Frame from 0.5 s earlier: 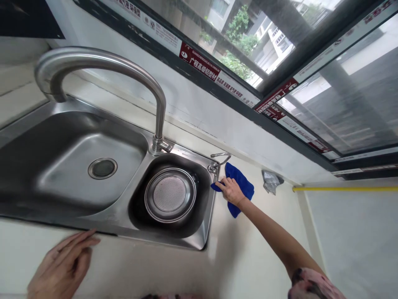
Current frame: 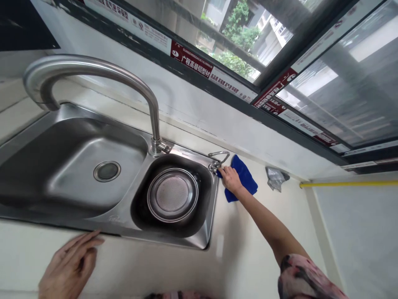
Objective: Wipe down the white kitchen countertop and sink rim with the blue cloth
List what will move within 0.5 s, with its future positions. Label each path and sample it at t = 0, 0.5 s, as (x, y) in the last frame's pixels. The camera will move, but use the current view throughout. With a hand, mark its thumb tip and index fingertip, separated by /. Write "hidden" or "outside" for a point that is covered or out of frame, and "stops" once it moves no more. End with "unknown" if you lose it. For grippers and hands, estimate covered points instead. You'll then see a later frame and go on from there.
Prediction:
blue cloth: (241, 178) (235, 203)
right hand: (224, 175)/(218, 169) (218, 210)/(212, 204)

